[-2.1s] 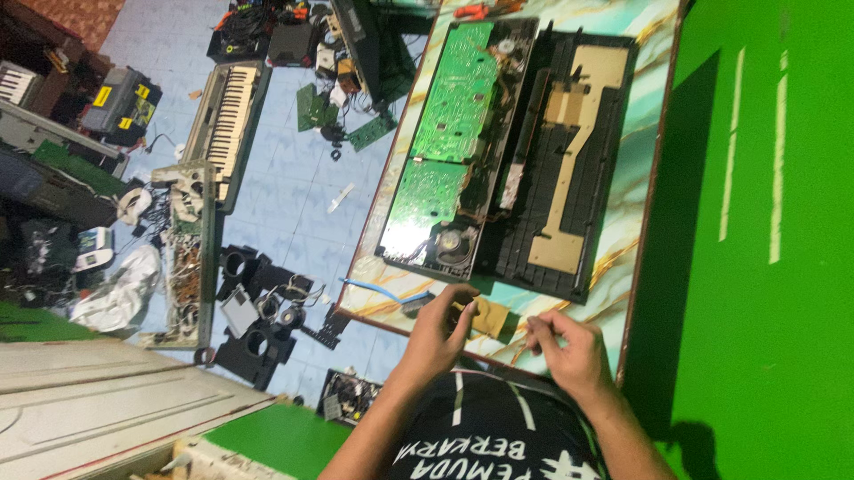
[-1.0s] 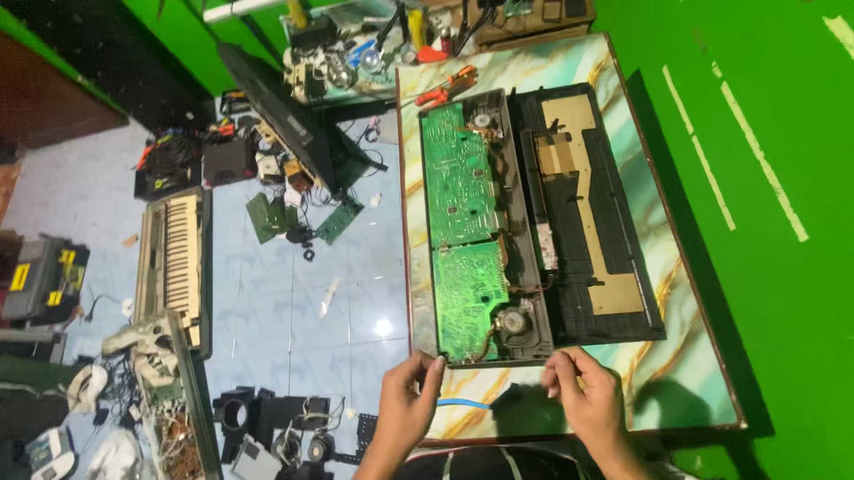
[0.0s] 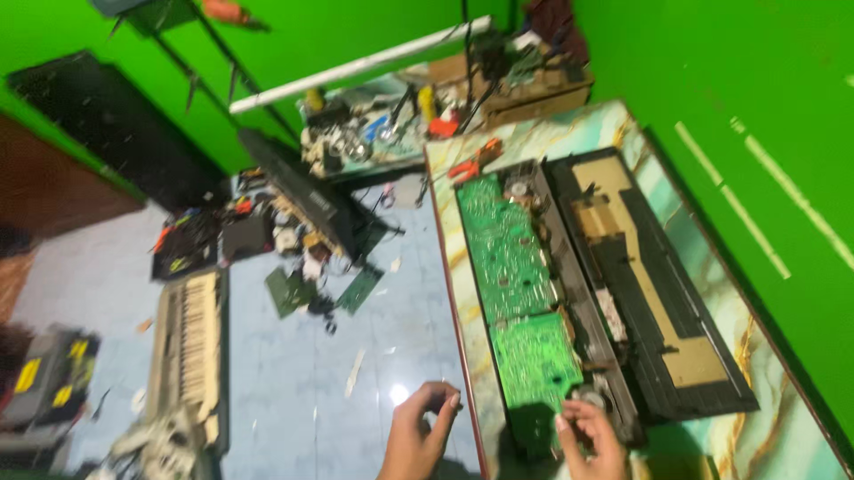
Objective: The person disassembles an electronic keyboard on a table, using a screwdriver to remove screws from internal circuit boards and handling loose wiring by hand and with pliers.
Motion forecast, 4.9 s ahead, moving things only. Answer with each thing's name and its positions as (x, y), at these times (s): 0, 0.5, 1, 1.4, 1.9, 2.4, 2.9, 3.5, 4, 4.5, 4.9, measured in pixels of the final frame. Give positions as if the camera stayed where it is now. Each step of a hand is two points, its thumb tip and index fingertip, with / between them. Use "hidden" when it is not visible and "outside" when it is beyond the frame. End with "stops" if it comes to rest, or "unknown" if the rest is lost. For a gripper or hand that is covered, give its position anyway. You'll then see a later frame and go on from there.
long screwdriver with orange and black handle: (487, 149) (487, 149) (487, 149) (487, 149) (487, 149) (487, 149) (487, 149) (487, 149) (504, 116) (495, 158) (504, 223)
left hand: (456, 397)/(454, 394) (408, 278)/(400, 286) (334, 229)/(335, 238) (353, 192)/(350, 204) (392, 150)/(392, 156) (452, 92)/(450, 97) (473, 83)/(479, 83) (474, 151)/(472, 148) (484, 140)/(488, 140) (481, 119)/(489, 119) (494, 171)/(499, 176)
right hand: (560, 416)/(565, 399) (486, 300)/(496, 304) (430, 255)/(435, 254) (440, 201)/(445, 196) (475, 155)/(475, 154) (491, 134)/(495, 136) (479, 124)/(487, 126) (472, 142)/(481, 145) (473, 143)/(477, 148) (493, 163)/(477, 168) (470, 208)/(501, 209)

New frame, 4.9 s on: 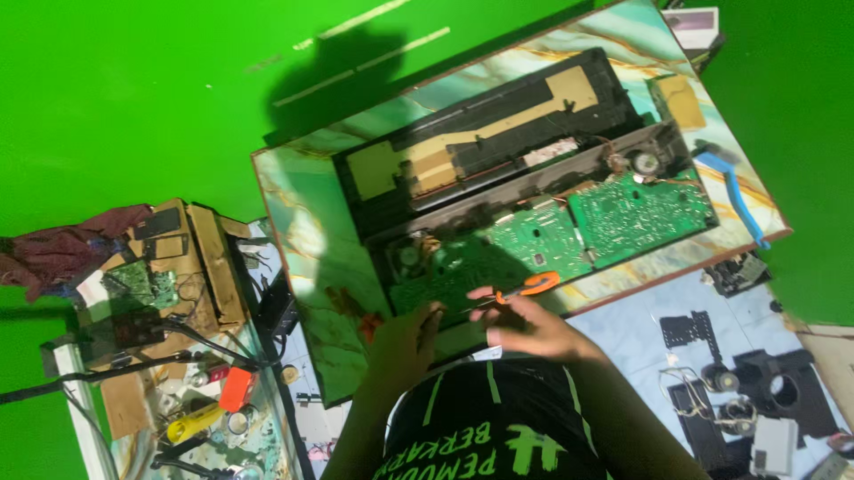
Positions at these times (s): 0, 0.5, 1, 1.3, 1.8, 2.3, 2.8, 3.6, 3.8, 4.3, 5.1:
long screwdriver with orange and black handle: (524, 289) (684, 270) (758, 255) (741, 231) (779, 200) (824, 122) (785, 59) (762, 58) (760, 59) (769, 52) (654, 90)
left hand: (438, 318)/(440, 309) (576, 317)/(539, 258) (531, 274)/(535, 265) (544, 266)/(550, 271) (584, 250)/(583, 247) (620, 177)/(605, 184) (618, 156)/(589, 131) (625, 151)/(589, 127) (623, 155)/(587, 135) (625, 155)/(587, 136) (672, 113)/(637, 79)
right hand: (494, 340)/(476, 299) (599, 284)/(578, 279) (647, 272)/(616, 268) (629, 262)/(612, 262) (642, 246)/(624, 240) (663, 181)/(654, 176) (657, 124)/(647, 129) (645, 127)/(635, 129) (644, 129)/(636, 131) (648, 122)/(641, 125) (612, 159)/(610, 152)

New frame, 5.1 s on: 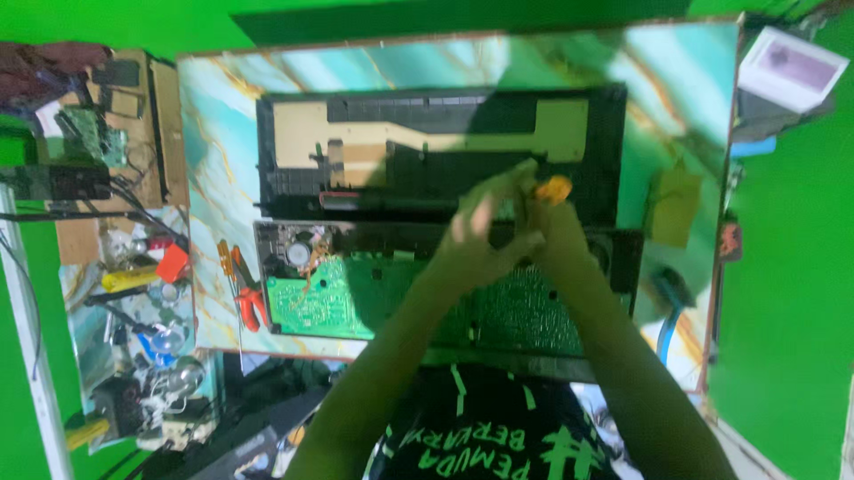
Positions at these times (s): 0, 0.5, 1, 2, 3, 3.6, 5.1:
long screwdriver with orange and black handle: (550, 192) (530, 185) (522, 181) (543, 165) (546, 170) (544, 165) (543, 160)
left hand: (538, 241)/(518, 184) (527, 197)/(528, 169) (508, 193)/(512, 188) (518, 188)/(521, 172) (521, 190)/(525, 168) (531, 181)/(538, 152) (530, 187)/(540, 146)
right hand: (519, 219)/(524, 208) (591, 198)/(591, 170) (521, 190)/(532, 162) (529, 180)/(545, 132) (547, 188)/(534, 143) (534, 172)/(544, 133) (544, 183)/(528, 113)

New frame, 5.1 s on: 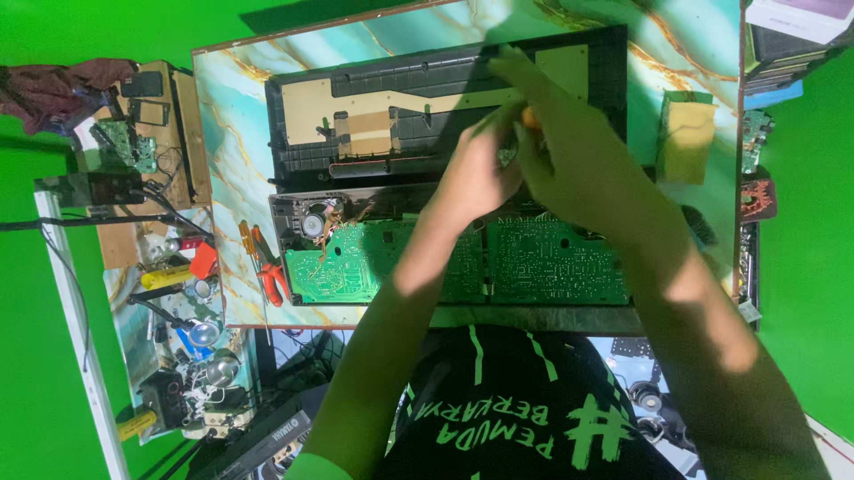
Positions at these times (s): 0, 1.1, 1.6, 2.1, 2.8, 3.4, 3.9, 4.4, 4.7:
long screwdriver with orange and black handle: (530, 117) (520, 127) (522, 124) (527, 121) (542, 124) (588, 118) (632, 125) (656, 153) (612, 126)
left hand: (522, 149)/(528, 105) (503, 154)/(524, 121) (515, 158)/(523, 112) (511, 148)/(522, 120) (536, 152)/(531, 118) (489, 169)/(489, 139) (494, 175)/(486, 141) (465, 186)/(469, 179) (387, 214)/(411, 211)
right hand: (531, 140)/(507, 67) (521, 157)/(512, 104) (523, 146)/(511, 88) (513, 135)/(506, 80) (524, 155)/(523, 144) (528, 139)/(527, 131) (526, 144)/(525, 139) (520, 173)/(517, 167) (504, 214)/(503, 218)

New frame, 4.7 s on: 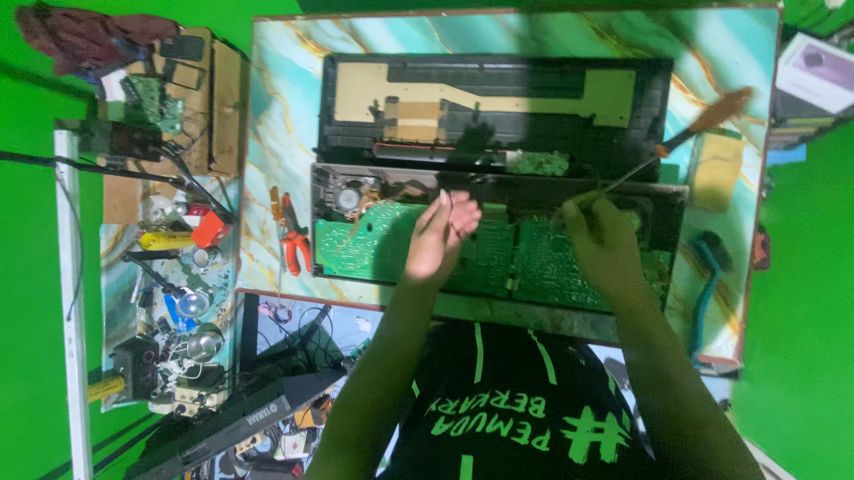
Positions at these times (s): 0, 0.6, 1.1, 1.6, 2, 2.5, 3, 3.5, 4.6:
long screwdriver with orange and black handle: (687, 133) (448, 202) (362, 266) (405, 276) (531, 267) (618, 258) (570, 249) (466, 279) (334, 414)
left hand: (443, 197)/(465, 198) (375, 301)/(389, 286) (345, 329)/(358, 321) (420, 332)/(434, 333) (542, 318)/(544, 324) (628, 307)/(626, 319) (586, 288)/(591, 301) (501, 320)/(509, 321) (366, 451)/(381, 425)
right hand: (568, 205)/(562, 210) (465, 290)/(454, 290) (406, 340)/(409, 334) (453, 356)/(455, 336) (543, 347)/(555, 317) (638, 330)/(638, 317) (615, 303)/(621, 288) (550, 318)/(547, 307) (404, 423)/(407, 418)

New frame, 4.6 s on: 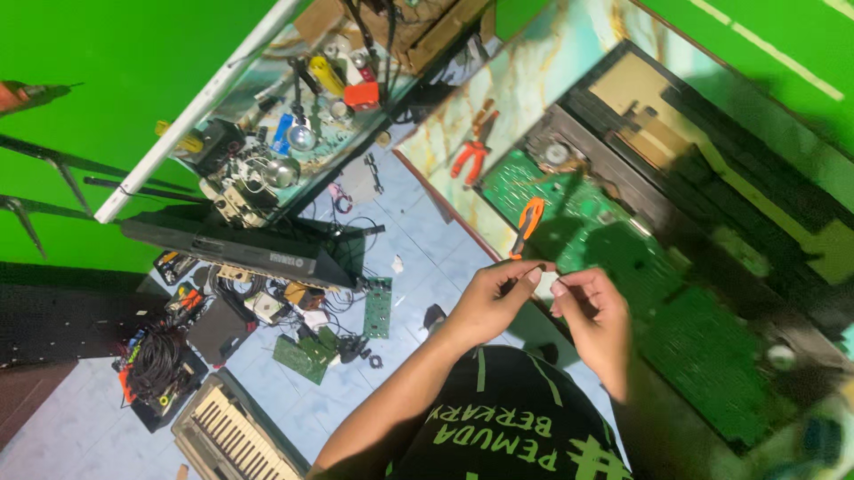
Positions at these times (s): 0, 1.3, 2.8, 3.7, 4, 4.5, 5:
long screwdriver with orange and black handle: (527, 229) (350, 80) outside outside outside outside outside
left hand: (538, 273)/(551, 269) (377, 109)/(388, 120) outside outside outside outside outside
right hand: (560, 285)/(560, 285) (447, 113)/(452, 109) (464, 32)/(470, 32) outside outside outside outside

